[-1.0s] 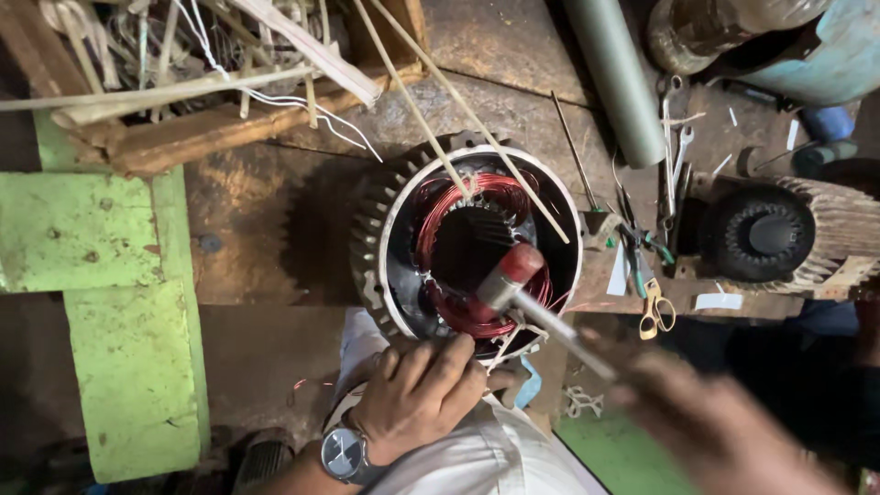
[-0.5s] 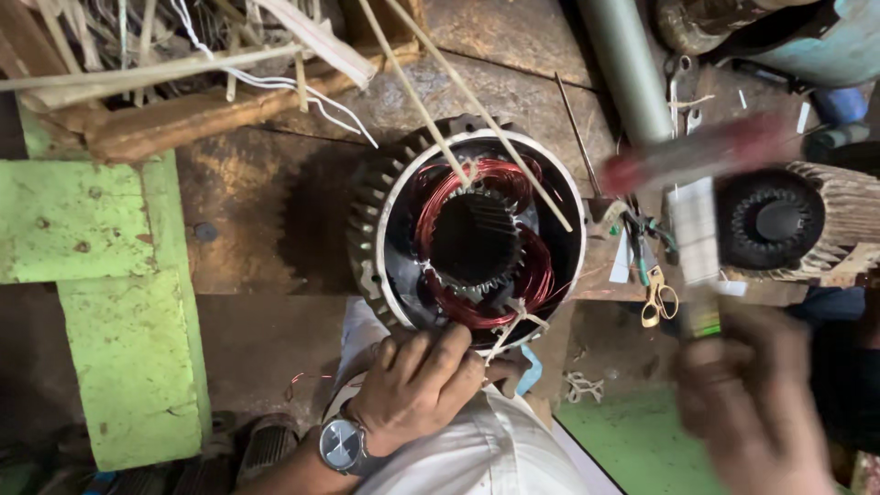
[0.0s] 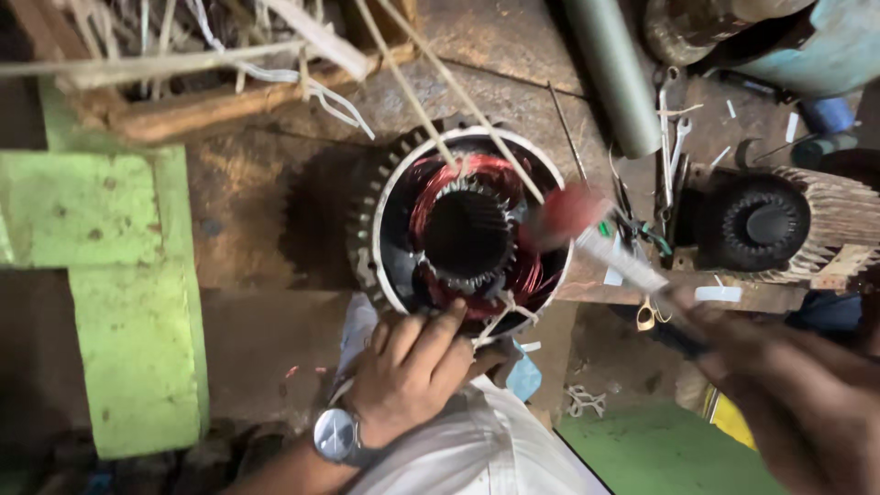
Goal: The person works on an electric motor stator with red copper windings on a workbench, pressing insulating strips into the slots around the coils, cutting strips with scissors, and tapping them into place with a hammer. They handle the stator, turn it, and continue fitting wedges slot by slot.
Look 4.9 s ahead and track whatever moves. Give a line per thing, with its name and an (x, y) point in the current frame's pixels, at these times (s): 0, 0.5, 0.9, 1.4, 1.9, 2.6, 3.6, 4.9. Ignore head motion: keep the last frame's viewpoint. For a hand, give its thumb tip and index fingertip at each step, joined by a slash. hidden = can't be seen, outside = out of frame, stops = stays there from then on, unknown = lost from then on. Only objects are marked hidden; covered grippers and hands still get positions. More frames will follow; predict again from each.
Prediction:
red-tipped metal hammer: (615, 256) (570, 268) (727, 203) (608, 231) stops
white binding cord: (495, 323) (495, 323) (495, 323) (514, 304) (533, 293) (526, 363) (513, 310) (504, 316)
left hand: (478, 349)/(457, 340) (492, 350)/(456, 337) (499, 331)/(468, 314) (483, 288)/(460, 292) (494, 257)/(485, 270) (498, 309)/(511, 313) (520, 334)/(526, 305) (488, 337)/(483, 300)
right hand: (695, 358)/(673, 300) (702, 341)/(654, 279) (716, 261)/(722, 223) (557, 277)/(561, 243) (554, 304)/(544, 289) (535, 386)/(538, 373) (517, 311)/(517, 270) (545, 336)/(546, 323)

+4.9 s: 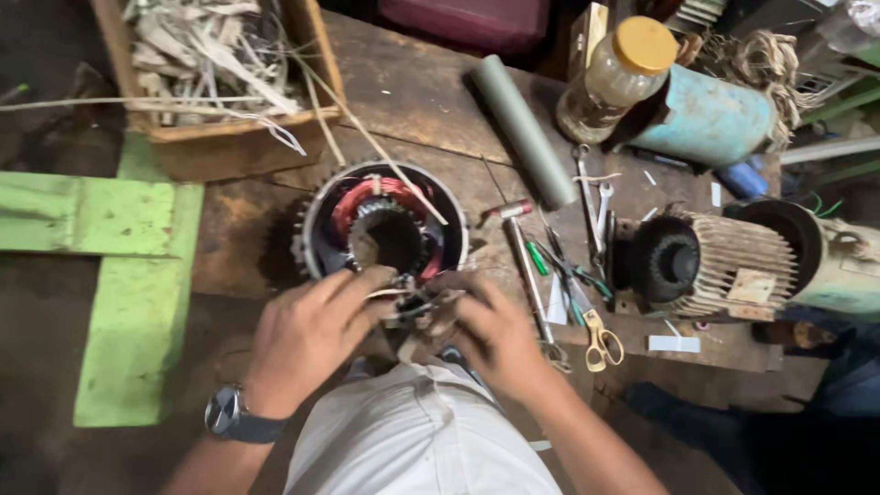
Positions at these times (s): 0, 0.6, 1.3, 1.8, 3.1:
gold-handled scissors: (595, 327) (588, 320) (528, 342) (474, 318) (577, 291)
white binding cord: (396, 293) (373, 304) (383, 311) (382, 313) hidden
left hand: (385, 311)/(381, 279) (375, 304)/(363, 297) (379, 319)/(369, 314) (375, 321)/(366, 321) (582, 366)/(563, 355)
right hand: (447, 328)/(440, 309) (597, 348)/(603, 333) (554, 386)/(559, 332) (506, 358)/(509, 313) (581, 324)/(592, 316)

